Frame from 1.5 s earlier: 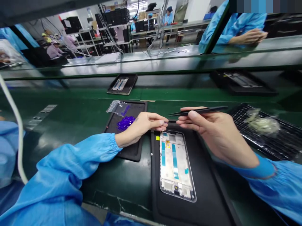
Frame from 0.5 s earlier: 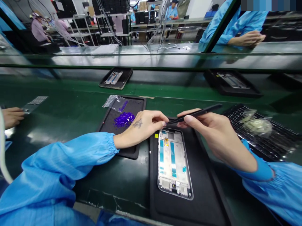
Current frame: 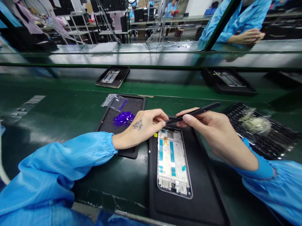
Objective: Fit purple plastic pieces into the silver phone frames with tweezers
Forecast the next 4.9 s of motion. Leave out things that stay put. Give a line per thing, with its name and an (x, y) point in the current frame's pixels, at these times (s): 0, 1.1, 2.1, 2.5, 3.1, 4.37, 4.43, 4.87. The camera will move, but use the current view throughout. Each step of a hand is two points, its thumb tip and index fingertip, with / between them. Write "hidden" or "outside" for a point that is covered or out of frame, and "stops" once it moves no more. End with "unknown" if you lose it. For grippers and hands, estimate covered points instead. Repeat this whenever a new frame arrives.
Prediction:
black tweezers: (193, 113) (191, 111) (185, 119) (188, 118) (184, 119) (226, 108) (235, 106) outside
silver phone frame: (173, 161) (174, 160) (187, 163) (187, 164) (187, 164) (177, 163) (177, 163) (177, 117)
black tray: (185, 173) (185, 173) (185, 173) (185, 173) (185, 173) (184, 171) (185, 171) (180, 120)
left hand: (164, 122)/(169, 122) (167, 195)/(165, 180) (184, 207)/(183, 169) (184, 207)/(183, 168) (186, 208)/(184, 169) outside/(174, 196) outside/(170, 208) (169, 142)/(166, 142)
right hand: (182, 114)/(176, 116) (181, 111)/(179, 113) (174, 123)/(171, 124) (175, 123)/(171, 124) (172, 122)/(171, 126) (211, 108)/(205, 107) (219, 106)/(213, 105) (278, 102)/(261, 101)

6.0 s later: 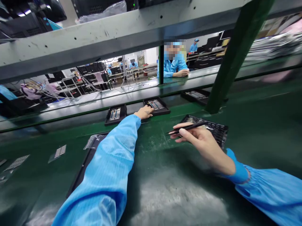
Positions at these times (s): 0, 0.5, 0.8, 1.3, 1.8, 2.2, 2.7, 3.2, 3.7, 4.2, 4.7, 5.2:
black tweezers: (188, 128) (175, 127) (142, 132) (144, 133) (145, 133) (149, 134) (161, 135) (153, 139) (150, 140) stops
silver phone frame: (155, 105) (141, 149) (153, 180) (150, 183) stops
black tray: (157, 107) (143, 157) (153, 189) (148, 189) stops
left hand: (153, 117)/(153, 112) (136, 190)/(134, 185) outside (99, 154)/(103, 156) (106, 157)/(106, 160) (112, 157)/(121, 161) (138, 153)/(139, 151) (138, 151)/(139, 149) (138, 153)/(141, 151) stops
right hand: (177, 128)/(173, 128) (165, 129)/(165, 128) (134, 137)/(136, 136) (135, 137)/(138, 138) (135, 137)/(137, 138) (141, 138)/(142, 139) (149, 138)/(149, 139) (144, 142)/(144, 144) (142, 143)/(143, 145) (142, 143)/(144, 144) (143, 142)/(144, 144) (142, 143)/(144, 146)

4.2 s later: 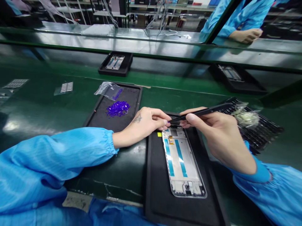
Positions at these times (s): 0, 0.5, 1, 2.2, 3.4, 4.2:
black tweezers: (201, 112) (204, 113) (202, 113) (194, 114) (193, 117) (190, 119)
silver phone frame: (182, 161) (182, 161) (182, 161) (190, 163) (192, 164) (193, 165)
left hand: (168, 122)/(171, 120) (170, 124)/(170, 121) (168, 124)/(170, 122) (172, 189)/(181, 176) (176, 188)/(183, 179) (176, 188)/(182, 179)
right hand: (185, 113)/(181, 115) (187, 114)/(183, 116) (184, 115)/(181, 118) (182, 117)/(178, 119) (181, 121)/(175, 123) (179, 122)/(173, 124)

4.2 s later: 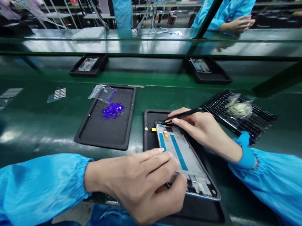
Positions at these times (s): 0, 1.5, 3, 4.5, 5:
black tweezers: (183, 115) (268, 92) outside (188, 106) (190, 106)
silver phone frame: (184, 161) (164, 96) (137, 65) stops
black tray: (184, 166) (168, 100) (139, 66) stops
silver phone frame: (200, 65) (200, 65) (196, 82) (170, 165) (170, 165)
black tray: (206, 69) (206, 69) (204, 93) (175, 170) (175, 170)
left hand: (172, 186)/(178, 175) (156, 117)/(151, 115) (175, 103)/(177, 101) (108, 107)/(107, 109) (115, 113)/(114, 115)
right hand: (172, 119)/(168, 121) (248, 90)/(236, 90) outside/(292, 96) (178, 105)/(173, 108) unknown

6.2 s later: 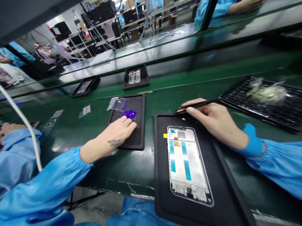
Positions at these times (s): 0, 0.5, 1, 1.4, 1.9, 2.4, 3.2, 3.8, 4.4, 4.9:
black tweezers: (198, 105) (206, 93) (195, 104) (193, 104) (192, 105) (193, 104) (192, 113) (193, 113) (193, 115) (195, 115)
silver phone frame: (188, 164) (188, 164) (188, 164) (188, 164) (188, 164) (188, 164) (188, 165) (196, 159) stops
left hand: (128, 127)/(132, 131) (172, 117)/(169, 117) (167, 115)/(168, 114) (168, 115)/(168, 114) (168, 115)/(168, 114) (169, 114)/(169, 113) (183, 211)/(181, 173) (197, 202)/(185, 162) (203, 210)/(187, 164) (202, 213)/(189, 163)
right hand: (185, 107)/(180, 111) (188, 94)/(184, 95) (181, 107)/(178, 106) (180, 107)/(176, 106) (179, 106)/(176, 107) (179, 107)/(177, 107) (181, 115)/(180, 116) (181, 117)/(181, 118) (182, 120)/(179, 121) (182, 120)/(179, 124)

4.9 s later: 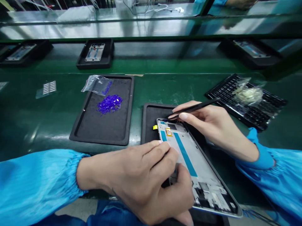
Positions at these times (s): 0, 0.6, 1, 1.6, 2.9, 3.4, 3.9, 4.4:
black tweezers: (193, 109) (194, 107) (193, 107) (195, 106) (192, 110) (195, 112) (192, 119) (194, 111)
silver phone frame: (193, 166) (193, 165) (193, 165) (179, 160) (178, 160) (183, 163) (187, 164) (187, 164)
left hand: (193, 225)/(183, 165) outside/(181, 165) outside/(182, 167) (173, 202)/(174, 170) (174, 204)/(174, 170) (178, 213)/(176, 171) (180, 222)/(180, 171) (183, 225)/(180, 172)
right hand: (178, 113)/(172, 117) (177, 111)/(174, 115) (179, 111)/(176, 114) (179, 110)/(177, 111) (177, 113)/(174, 113) (179, 115)/(175, 117) (178, 121)/(172, 118) (178, 115)/(172, 116)

